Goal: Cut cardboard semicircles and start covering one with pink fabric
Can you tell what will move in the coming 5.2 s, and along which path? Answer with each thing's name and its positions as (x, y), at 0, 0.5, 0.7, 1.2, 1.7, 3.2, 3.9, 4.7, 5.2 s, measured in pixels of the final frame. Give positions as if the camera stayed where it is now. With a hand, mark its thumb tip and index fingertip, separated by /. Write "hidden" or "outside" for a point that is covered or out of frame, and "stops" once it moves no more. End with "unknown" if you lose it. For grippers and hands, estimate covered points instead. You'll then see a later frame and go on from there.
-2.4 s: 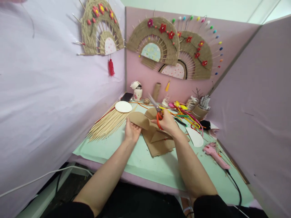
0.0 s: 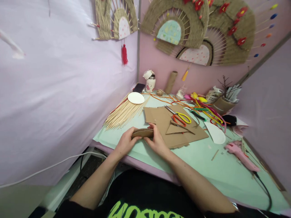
stacked brown cardboard semicircles: (143, 133) (144, 132) (143, 127) (145, 129) (142, 129) (138, 130) (139, 130) (140, 129) (155, 118)
left hand: (141, 137)/(141, 132) (141, 136)/(139, 133) (141, 130)/(141, 125) (143, 131)/(143, 129) (139, 132)/(136, 130) (133, 135)/(134, 124) (133, 134)/(134, 133) (135, 133)/(135, 127) (151, 117)/(152, 119)
right hand: (146, 137)/(148, 124) (147, 138)/(149, 122) (158, 130)/(155, 121) (160, 123)/(157, 129) (154, 130)/(153, 123) (145, 130)/(145, 129) (145, 131)/(145, 130) (146, 130)/(146, 128) (157, 120)/(157, 119)

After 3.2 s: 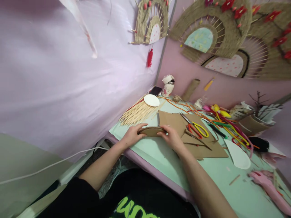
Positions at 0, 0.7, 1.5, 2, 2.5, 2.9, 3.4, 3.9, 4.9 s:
stacked brown cardboard semicircles: (151, 131) (152, 132) (154, 131) (172, 123) (166, 122) (161, 116) (157, 113) (155, 111) (162, 103)
scissors with red and yellow handles: (193, 127) (193, 127) (193, 127) (193, 127) (193, 127) (193, 127) (195, 126) (192, 124) (175, 127)
left hand: (146, 135)/(148, 125) (146, 134)/(146, 133) (149, 133)/(149, 127) (168, 121)/(167, 123) (174, 123)/(171, 122) (164, 116)/(163, 114) (157, 113)/(158, 110) (156, 111)/(155, 107) (160, 103)/(162, 99)
right hand: (159, 133)/(158, 132) (158, 134)/(158, 132) (159, 133)/(159, 131) (173, 125)/(173, 125) (173, 126)/(173, 123) (184, 121)/(184, 118) (200, 126)/(200, 128) (192, 128)/(197, 129) (169, 131)/(173, 129)

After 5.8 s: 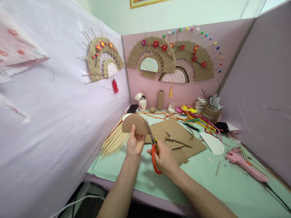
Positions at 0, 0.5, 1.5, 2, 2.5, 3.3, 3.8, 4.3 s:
stacked brown cardboard semicircles: (135, 125) (135, 125) (138, 127) (139, 129) (139, 131) (140, 132) (141, 133) (143, 137)
scissors with red and yellow handles: (154, 144) (154, 144) (157, 143) (157, 143) (157, 143) (158, 144) (158, 145) (161, 144)
left hand: (134, 126)/(134, 121) (134, 125)/(134, 121) (138, 127)/(138, 124) (139, 129)/(140, 125) (140, 131)/(140, 125) (141, 132)/(141, 126) (142, 134)/(142, 128) (144, 137)/(145, 132)
right hand: (149, 148)/(155, 151) (150, 147)/(157, 152) (153, 149)/(159, 150) (154, 148)/(158, 152) (153, 150)/(159, 151) (154, 152)/(160, 150) (154, 149)/(161, 153) (156, 151)/(164, 151)

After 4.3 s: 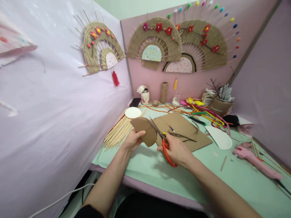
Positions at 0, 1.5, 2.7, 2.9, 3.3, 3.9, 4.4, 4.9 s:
stacked brown cardboard semicircles: (145, 131) (152, 141) (157, 139) (158, 138) (158, 138) (157, 140) (152, 141) (157, 147)
scissors with red and yellow handles: (163, 138) (172, 147) (185, 137) (179, 138) (181, 138) (180, 139) (177, 140) (176, 147)
left hand: (145, 131)/(147, 125) (152, 147)/(156, 138) (158, 144)/(160, 136) (160, 141)/(161, 133) (161, 141)/(161, 134) (157, 133)/(156, 128) (153, 135)/(151, 131) (159, 143)/(159, 137)
right hand: (157, 144)/(166, 145) (170, 154)/(178, 155) (171, 145)/(180, 145) (164, 145)/(172, 142) (165, 141)/(176, 144) (165, 143)/(175, 146) (166, 150)/(172, 143) (171, 162)/(179, 149)

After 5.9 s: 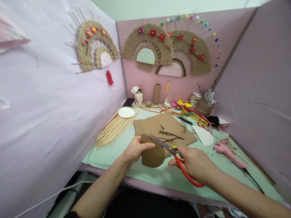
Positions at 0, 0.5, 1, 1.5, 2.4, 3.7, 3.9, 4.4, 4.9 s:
stacked brown cardboard semicircles: (153, 151) (156, 155) (156, 153) (156, 152) (150, 140) (145, 137) (145, 136) (145, 143) (149, 149)
scissors with red and yellow handles: (174, 152) (174, 153) (174, 150) (180, 148) (175, 135) (163, 136) (163, 136) (165, 140) (168, 147)
left hand: (156, 145)/(157, 139) (160, 151)/(161, 146) (161, 149)/(162, 144) (160, 146)/(160, 141) (146, 128)/(147, 126) (140, 129)/(140, 127) (139, 129)/(139, 127) (144, 139)/(144, 135) (151, 148)/(151, 144)
right hand: (170, 157)/(180, 157) (171, 157)/(181, 158) (172, 160)/(178, 154) (174, 154)/(181, 154) (163, 142)/(170, 140) (150, 139)/(160, 139) (151, 140)/(159, 140) (163, 147)/(166, 142) (167, 153)/(172, 150)

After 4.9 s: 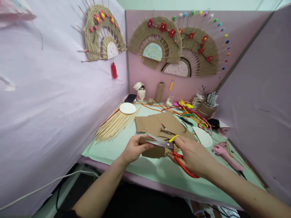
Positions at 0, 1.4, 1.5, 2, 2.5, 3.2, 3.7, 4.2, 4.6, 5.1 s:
stacked brown cardboard semicircles: (153, 147) (157, 153) (156, 151) (154, 149) (156, 152) (158, 155) (150, 137) (146, 132) (143, 131) (137, 130)
scissors with red and yellow handles: (170, 146) (178, 150) (180, 143) (174, 147) (173, 148) (175, 150) (180, 129) (165, 130) stops
left hand: (155, 145)/(155, 141) (159, 147)/(159, 145) (157, 145)/(157, 142) (154, 140)/(154, 137) (159, 144)/(159, 140) (161, 146)/(162, 143) (146, 124)/(147, 124) (137, 122)/(140, 121) (142, 127)/(145, 125) (140, 127)/(141, 125)
right hand: (169, 152)/(175, 148) (172, 153)/(184, 157) (173, 150)/(183, 153) (172, 155)/(178, 150) (170, 155)/(179, 150) (171, 158)/(181, 152) (173, 131)/(181, 141) (151, 135)/(160, 135) (152, 134)/(159, 136) (154, 132)/(159, 134)

